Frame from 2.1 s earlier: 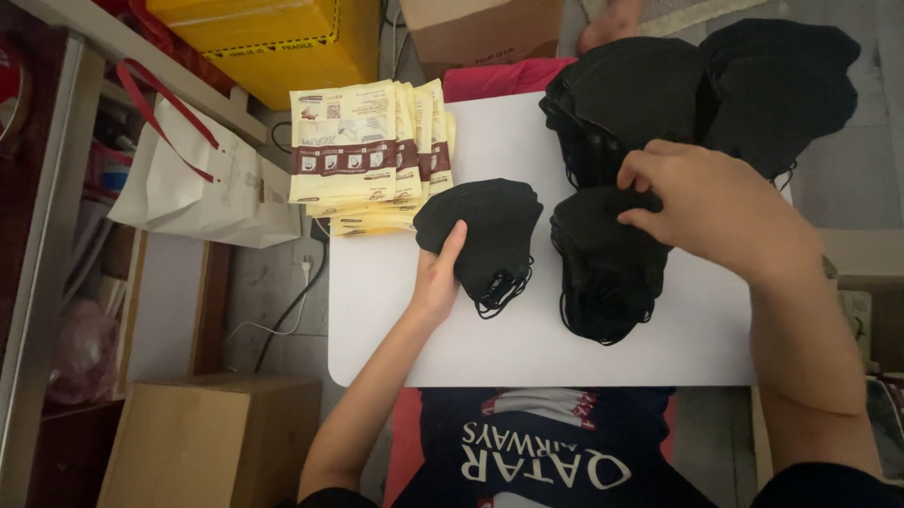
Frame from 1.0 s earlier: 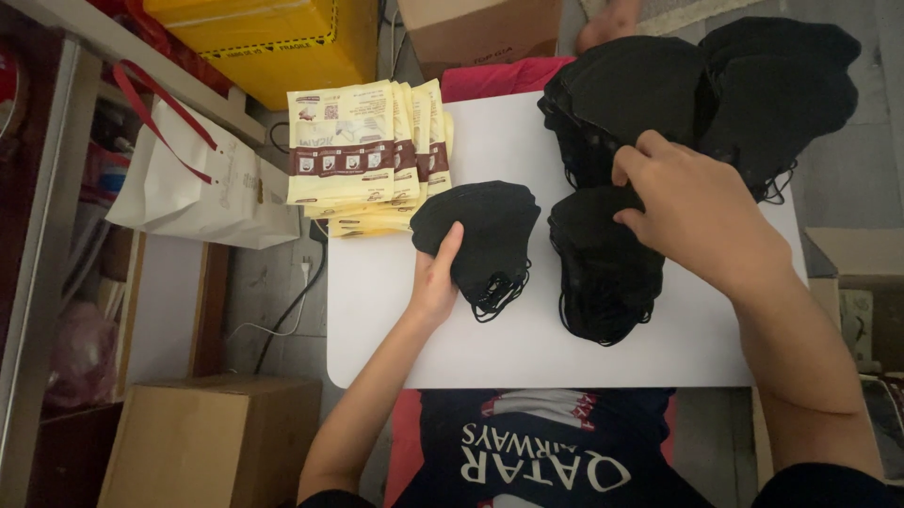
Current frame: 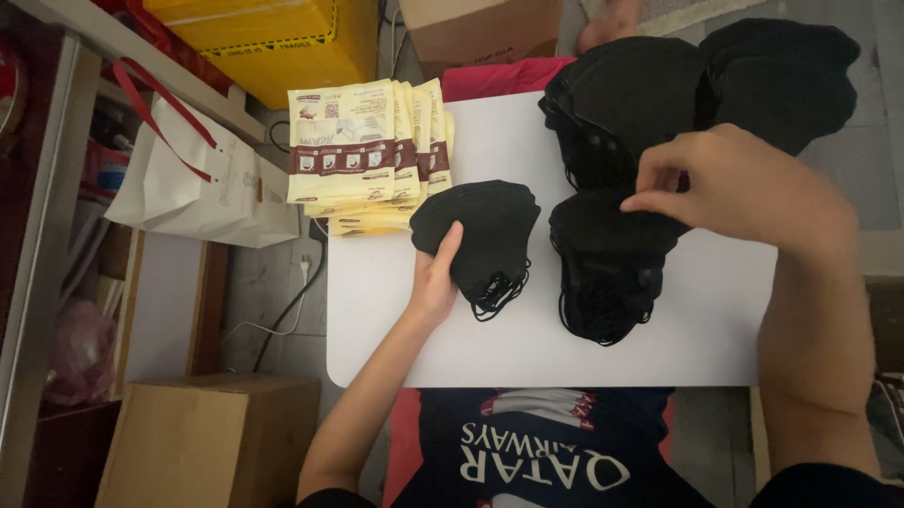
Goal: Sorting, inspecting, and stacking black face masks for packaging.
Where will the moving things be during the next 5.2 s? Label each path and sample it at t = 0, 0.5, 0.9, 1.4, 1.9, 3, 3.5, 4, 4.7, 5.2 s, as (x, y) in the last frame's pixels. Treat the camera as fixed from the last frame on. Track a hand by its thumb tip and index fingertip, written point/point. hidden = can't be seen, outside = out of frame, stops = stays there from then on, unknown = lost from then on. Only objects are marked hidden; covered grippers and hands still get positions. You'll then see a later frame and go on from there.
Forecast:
stack of black face masks: (480, 237) (480, 237) (479, 236) (468, 223) (469, 234) (460, 235) (468, 253) (482, 275) (486, 301) (520, 326)
black face mask: (613, 236) (623, 204) (599, 226) (489, 270) (489, 256) hidden hidden hidden hidden hidden
left hand: (453, 232)/(456, 210) (453, 232)/(457, 209) (456, 231)/(462, 209) (472, 234)/(457, 209) (446, 241)/(459, 208) (421, 240)/(432, 211) (463, 286)/(431, 213) (473, 295)/(467, 261) (490, 324)/(479, 280) (517, 311)/(524, 288)
right hand: (641, 210)/(655, 203) (647, 164)/(648, 163) (615, 187)/(581, 166) (505, 250)/(512, 244) (502, 223)/(523, 222) (490, 242)/(510, 159) (497, 259)/(509, 229) (468, 315)/(477, 248) (489, 306)/(497, 271) (535, 278)/(511, 266)

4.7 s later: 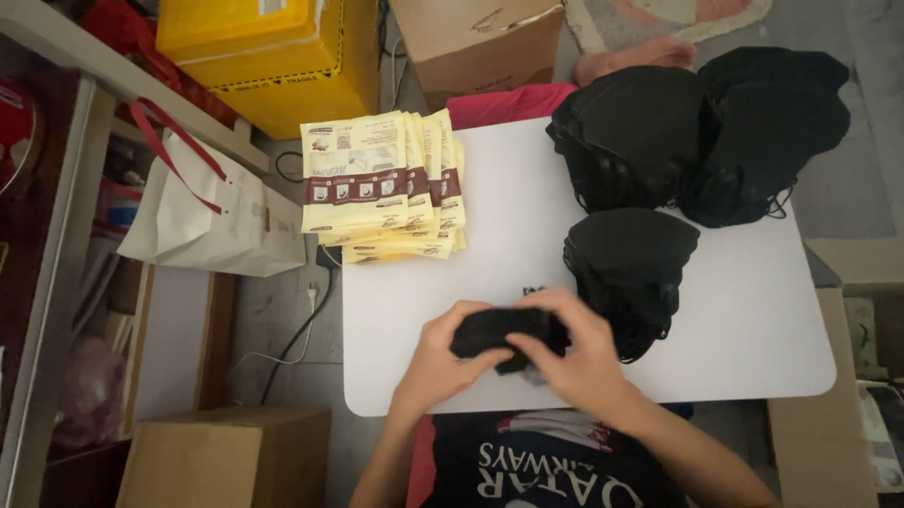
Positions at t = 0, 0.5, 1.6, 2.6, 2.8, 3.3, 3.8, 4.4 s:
stack of black face masks: (506, 336) (543, 361) (542, 258) (524, 235) (526, 235) (516, 234) stops
left hand: (511, 358)/(498, 314) (543, 351)/(551, 329) (543, 271)/(543, 232) (519, 261)/(525, 251) (520, 263)/(526, 251) (530, 264)/(536, 250) (533, 262)/(540, 243) (535, 263)/(540, 240)
right hand: (510, 341)/(517, 306) (551, 310)/(526, 297) (572, 267)/(576, 225) (572, 251)/(562, 264) (574, 255)/(561, 263) (560, 259)/(559, 278) (570, 257)/(556, 259) (570, 267)/(555, 278)

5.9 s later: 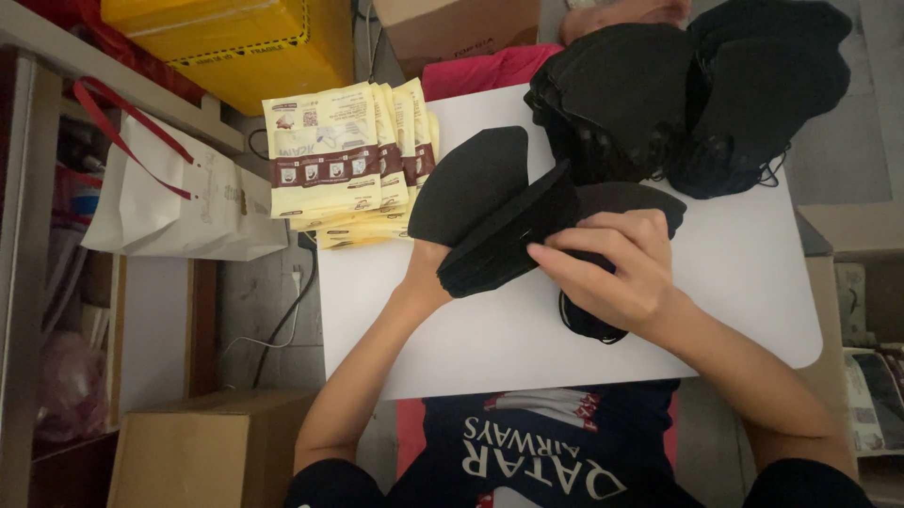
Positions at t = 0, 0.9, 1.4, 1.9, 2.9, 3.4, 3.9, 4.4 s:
stack of black face masks: (497, 216) (498, 216) (497, 217) (496, 218) (495, 219) (514, 256) (521, 255) (479, 205)
left hand: (521, 239)/(524, 205) (520, 243)/(524, 202) (521, 244)/(523, 197) (521, 243)/(522, 193) (521, 240)/(520, 179) (525, 259)/(534, 211) (515, 277)/(516, 235) (453, 203)/(457, 181)
right hand: (542, 245)/(528, 251) (545, 247)/(523, 248) (541, 250)/(524, 249) (542, 251)/(523, 244) (542, 251)/(526, 247) (535, 264)/(543, 255) (544, 267)/(560, 204) (617, 228)/(630, 176)

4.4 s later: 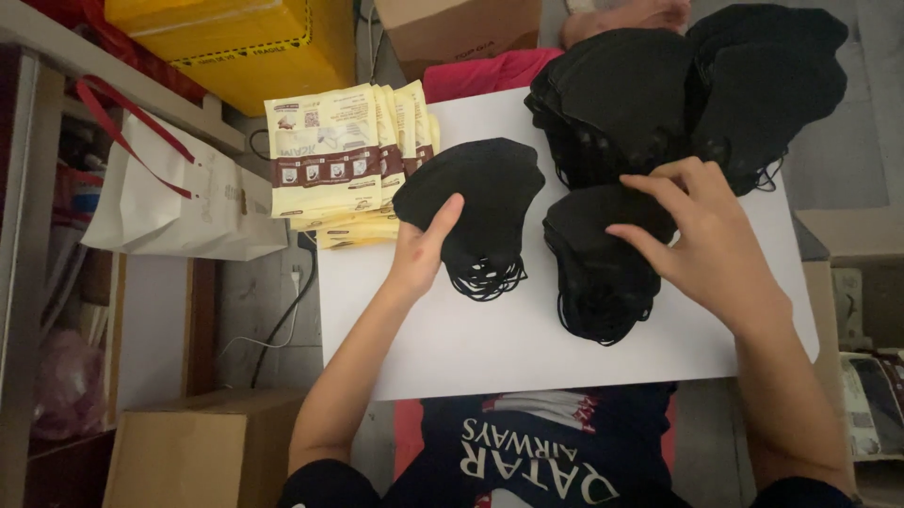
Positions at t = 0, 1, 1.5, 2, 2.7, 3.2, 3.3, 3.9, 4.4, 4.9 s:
stack of black face masks: (480, 206) (487, 211) (487, 201) (481, 221) (480, 225) (481, 219) stops
black face mask: (603, 250) (608, 248) (524, 290) (479, 216) (477, 221) hidden hidden hidden hidden hidden
left hand: (455, 204)/(458, 183) (462, 198)/(469, 178) (465, 203)/(473, 182) (442, 205)/(468, 186) (398, 203)/(462, 187) (442, 201)/(468, 182) (440, 199)/(469, 181) (441, 202)/(463, 182) (437, 198)/(456, 178) (457, 209)/(466, 187)
right hand: (616, 229)/(629, 179) (654, 213)/(653, 195) (561, 259)/(544, 251) (509, 195)/(521, 187) (512, 190)/(527, 175) (509, 184)/(525, 159) (512, 183)/(529, 154) (516, 202)/(521, 167) (514, 200)/(529, 182) (532, 209)/(543, 170)

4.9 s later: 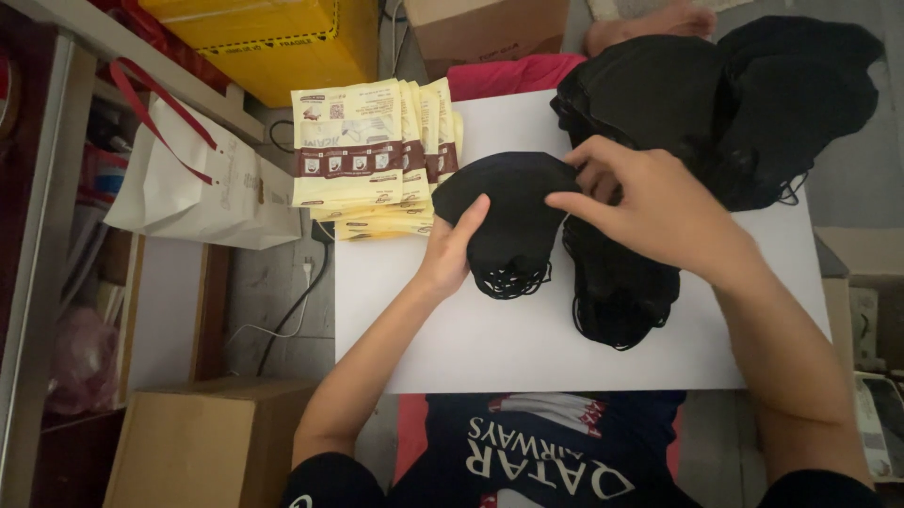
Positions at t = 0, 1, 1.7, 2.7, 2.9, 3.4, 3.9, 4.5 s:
stack of black face masks: (507, 213) (492, 198) (494, 199) (499, 189) (492, 194) (497, 215) (509, 215) (510, 305)
black face mask: (620, 271) (620, 271) (626, 249) (494, 254) (493, 239) (496, 230) hidden hidden
left hand: (480, 205)/(488, 184) (456, 186)/(467, 166) (459, 189)/(468, 170) (473, 200)/(485, 178) (458, 204)/(483, 181) (428, 204)/(482, 186) (473, 209)/(485, 186) (498, 340)/(486, 298)
right hand: (558, 207)/(570, 169) (639, 218)/(636, 194) (645, 213)/(649, 209) (519, 221)/(535, 215) (520, 201)/(542, 195) (522, 196)/(545, 187) (524, 203)/(554, 140) (524, 326)/(538, 286)

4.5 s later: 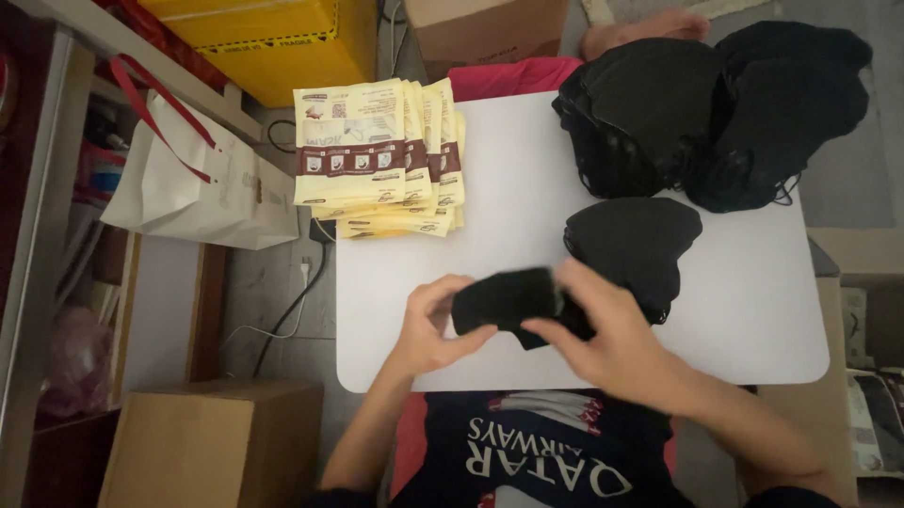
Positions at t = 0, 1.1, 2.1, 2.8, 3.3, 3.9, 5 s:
stack of black face masks: (511, 305) (494, 309) (486, 330) (486, 327) (487, 326) (500, 349) (496, 342)
left hand: (499, 340)/(487, 298) (493, 324)/(485, 299) (492, 339)/(475, 315) (479, 330)/(464, 313) (480, 328)/(471, 310) (506, 373)/(484, 332) (357, 204)/(374, 179)
right hand: (525, 326)/(540, 286) (503, 331)/(498, 270) (508, 335)/(482, 301) (506, 338)/(487, 303) (491, 350)/(492, 280) (484, 371)/(482, 314) (492, 358)/(496, 342)

